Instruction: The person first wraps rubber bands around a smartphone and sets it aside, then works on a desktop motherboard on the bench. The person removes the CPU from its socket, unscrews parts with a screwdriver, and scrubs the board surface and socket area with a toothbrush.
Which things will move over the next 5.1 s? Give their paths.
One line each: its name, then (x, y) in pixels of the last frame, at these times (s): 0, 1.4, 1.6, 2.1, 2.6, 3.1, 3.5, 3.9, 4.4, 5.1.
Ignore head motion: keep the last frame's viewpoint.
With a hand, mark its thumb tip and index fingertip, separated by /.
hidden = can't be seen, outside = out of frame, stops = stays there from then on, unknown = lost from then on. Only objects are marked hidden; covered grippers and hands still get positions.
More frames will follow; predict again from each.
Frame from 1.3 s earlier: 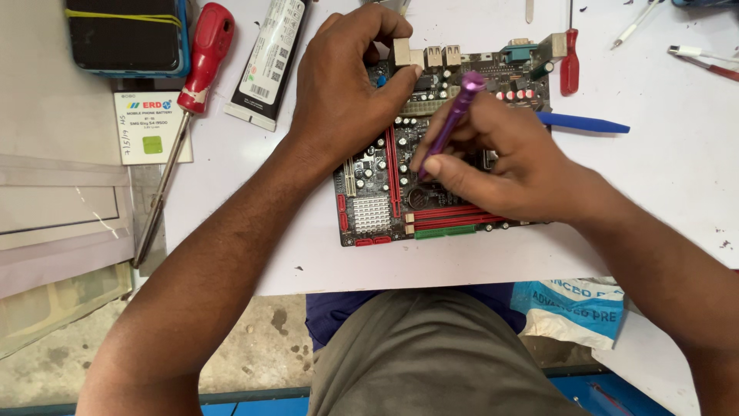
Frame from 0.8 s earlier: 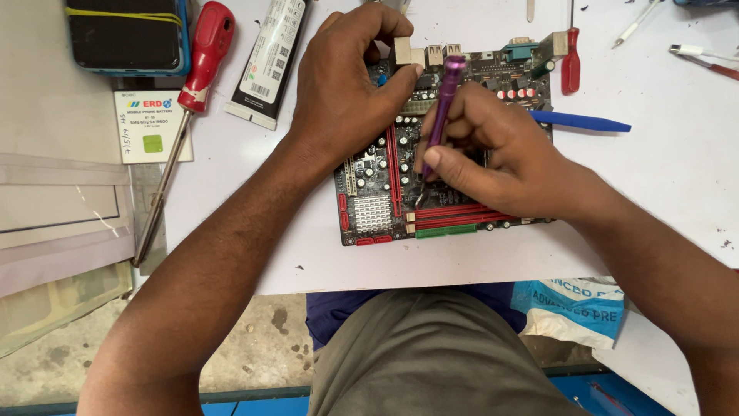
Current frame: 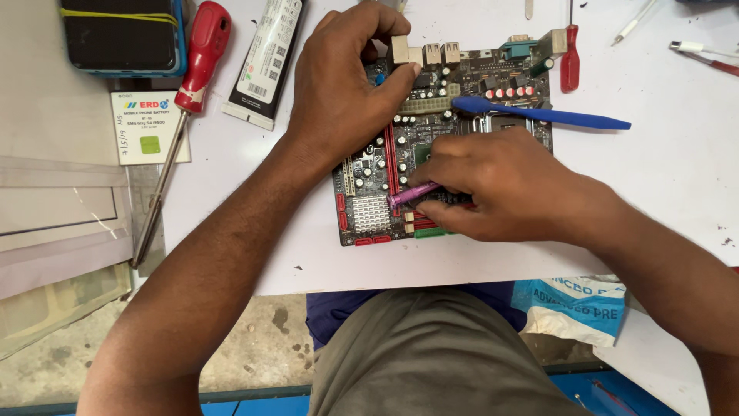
purple precision screwdriver: (416, 193) (500, 82) (541, 68) (642, 18) (627, 1) (645, 21) stops
blue toothbrush: (543, 114) (505, 110) (526, 91) (607, 20) (622, 55) stops
small red screwdriver: (569, 58) (569, 58) (569, 58) (569, 58) (569, 58) (585, 29) (581, 57) (638, 10) (624, 79) (587, 99)
left hand: (411, 68)/(399, 36) (370, 55)/(383, 15) (369, 53)/(381, 20) (368, 56)/(380, 21) (370, 55)/(380, 17) (368, 60)/(378, 21) (369, 60)/(379, 22) (368, 61)/(378, 26) (392, 72)/(384, 41) (399, 81)/(392, 38)
right hand: (431, 210)/(422, 183) (495, 123)/(508, 95) (529, 102)/(542, 79) (590, 39)/(605, 37) (654, 38)/(649, 22) (571, 54)/(585, 48) (572, 63)/(582, 57) (611, 45)/(616, 42) (590, 115)/(581, 104) (524, 141)/(521, 109)

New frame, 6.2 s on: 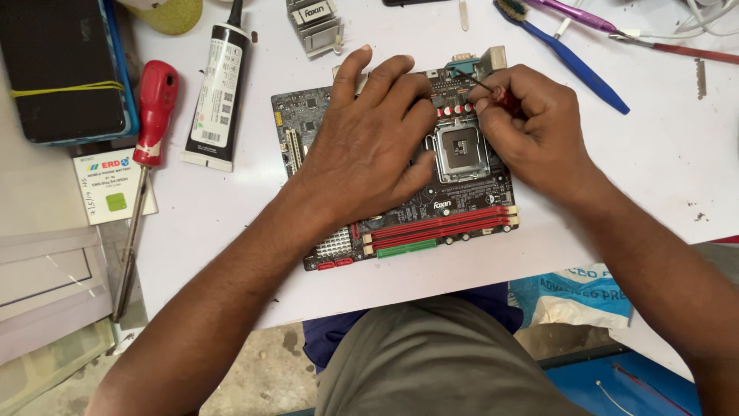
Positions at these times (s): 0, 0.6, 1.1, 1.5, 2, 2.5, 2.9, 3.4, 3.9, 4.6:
small red screwdriver: (499, 96) (497, 97) (497, 96) (521, 93) (522, 83) (517, 87) (504, 105) (483, 112) (481, 97) (502, 67)
metal CPU socket lever: (430, 146) hidden hidden hidden hidden hidden hidden hidden hidden (444, 161)
left hand: (424, 152)/(421, 121) (428, 141)/(438, 108) (428, 145)/(424, 109) (439, 159)/(435, 139) (450, 203)/(438, 196) (458, 219)/(419, 191) (455, 219)/(393, 194) (456, 222)/(393, 194) (456, 221)/(392, 193) (441, 170)/(423, 163)
right hand: (484, 104)/(480, 104) (484, 106)/(479, 103) (483, 106)/(478, 101) (495, 94)/(491, 93) (499, 89)/(495, 88) (496, 92)/(493, 92) (490, 114)/(472, 105) (483, 126)/(465, 116) (476, 118)/(459, 117) (484, 88)/(467, 96)

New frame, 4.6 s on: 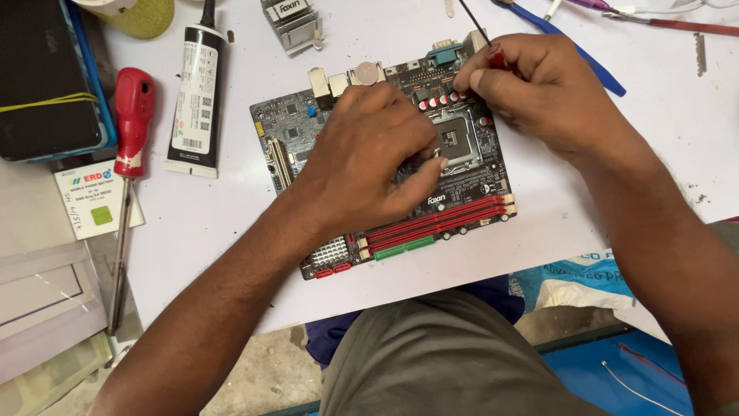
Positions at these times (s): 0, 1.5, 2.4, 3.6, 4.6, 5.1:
blue toothbrush: (554, 31) (554, 31) (554, 31) (554, 31) (549, 30) (595, 38)
small red screwdriver: (495, 55) (562, 169) (560, 124) (506, 148) (518, 73) (518, 73)
metal CPU socket load plate: (454, 141) (454, 141) (457, 107) (441, 81) (436, 74) (440, 74)
metal CPU socket lever: (439, 157) (440, 191) stops
left hand: (436, 166)/(418, 160) (423, 179)/(424, 147) (427, 157)/(432, 115) (377, 135)/(396, 114) (369, 130)/(389, 122) (385, 143)/(399, 139)
right hand: (477, 79)/(461, 87) (546, 178)/(549, 170) (547, 130)/(546, 123) (509, 160)/(501, 147) (541, 38)/(545, 19) (578, 41)/(592, 35)

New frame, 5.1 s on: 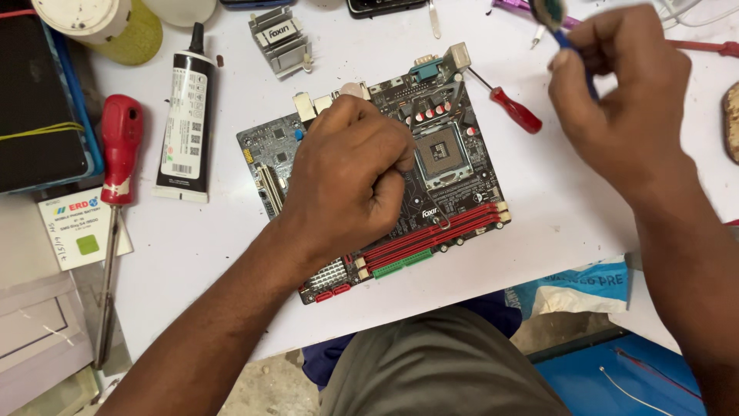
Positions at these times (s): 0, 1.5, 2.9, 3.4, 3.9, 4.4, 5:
blue toothbrush: (580, 64) (538, 135) (511, 137) (521, 160) (511, 130) (524, 157) (517, 124)
right hand: (564, 65)/(577, 60) (513, 136)/(515, 129) (482, 143)/(497, 136) (496, 171)/(502, 160) (481, 140)/(502, 129) (493, 167)/(500, 158) (487, 126)/(500, 121)

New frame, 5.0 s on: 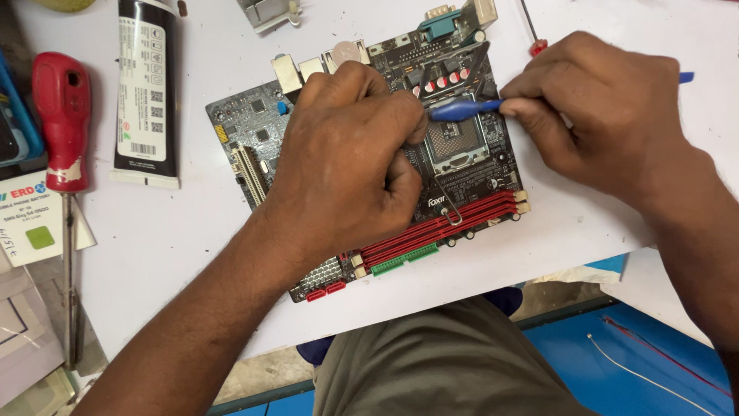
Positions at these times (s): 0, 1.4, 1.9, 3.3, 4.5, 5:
blue toothbrush: (543, 99) (566, 103) (574, 127) (545, 99) (551, 95) (533, 112)
left hand: (385, 159)/(406, 143) (397, 149)/(411, 139) (399, 150)/(411, 141) (381, 152)/(401, 103) (378, 149)/(409, 58) (373, 136)/(409, 62)
right hand: (506, 101)/(522, 95) (527, 101)/(537, 97) (534, 132)/(545, 124) (506, 98)/(519, 93) (513, 97)/(532, 92) (489, 115)/(503, 109)

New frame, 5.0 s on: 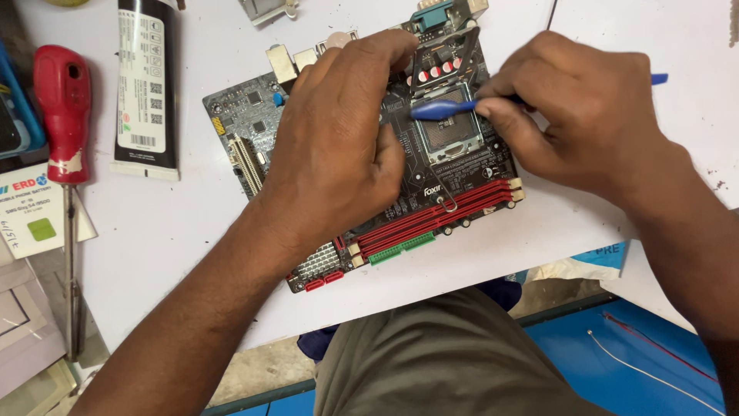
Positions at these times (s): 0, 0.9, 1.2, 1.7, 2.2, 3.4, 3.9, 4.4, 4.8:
blue toothbrush: (528, 101) (524, 90) (534, 112) (558, 116) (537, 118) (527, 96) (537, 76) (565, 92) (581, 114)
left hand: (369, 125)/(402, 49) (362, 114)/(403, 54) (362, 111)/(401, 58) (349, 112)/(392, 41) (350, 113)/(392, 37) (357, 115)/(388, 31) (361, 117)/(396, 57) (367, 111)/(397, 73) (373, 115)/(398, 85)
right hand: (484, 104)/(498, 98) (483, 95)/(498, 89) (492, 119)/(504, 110) (515, 126)/(524, 115) (493, 131)/(508, 121) (485, 103)/(502, 96) (499, 80)/(515, 76) (523, 92)/(540, 90) (544, 118)/(551, 104)

